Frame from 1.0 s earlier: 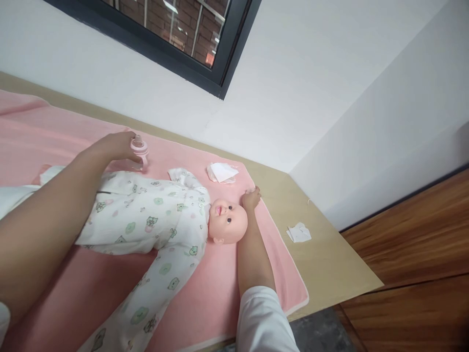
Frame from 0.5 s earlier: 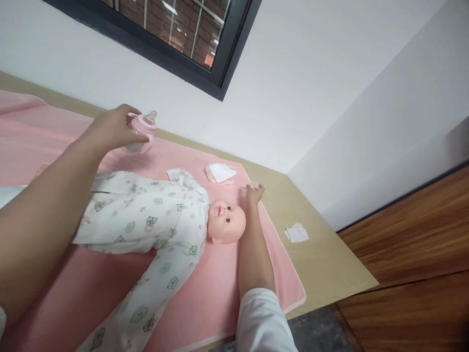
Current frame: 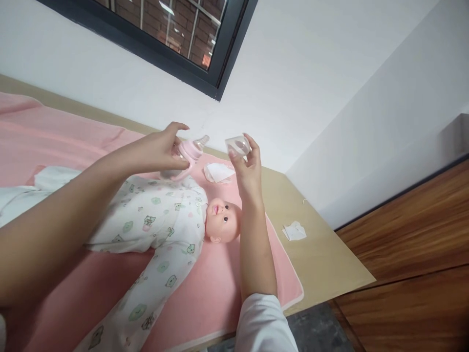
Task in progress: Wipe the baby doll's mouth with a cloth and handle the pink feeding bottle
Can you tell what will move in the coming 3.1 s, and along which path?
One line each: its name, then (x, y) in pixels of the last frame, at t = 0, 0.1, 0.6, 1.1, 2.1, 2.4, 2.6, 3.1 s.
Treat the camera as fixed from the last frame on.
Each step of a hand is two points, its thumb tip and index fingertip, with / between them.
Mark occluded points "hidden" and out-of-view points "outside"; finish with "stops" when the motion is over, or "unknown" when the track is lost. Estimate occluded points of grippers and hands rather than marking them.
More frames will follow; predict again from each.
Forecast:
pink baby feeding bottle: (186, 156) (192, 163) (194, 169) (193, 169) (248, 163) (247, 181) (248, 183) (249, 186)
clear plastic bottle cap: (237, 147) (232, 144) (214, 150) (211, 149) (263, 152) (255, 172) (256, 177) (256, 179)
left hand: (187, 163)/(187, 129) (194, 170)/(196, 134) (203, 173)/(203, 131) (202, 175)/(207, 132) (227, 240)/(239, 215) outside/(228, 341) (212, 346)/(230, 313) (209, 346)/(227, 316)
right hand: (232, 150)/(243, 133) (225, 149)/(240, 127) (208, 154)/(216, 131) (198, 183)/(221, 126) (239, 163)/(265, 141) (240, 179)/(257, 167) (245, 184)/(259, 171) (247, 186)/(259, 173)

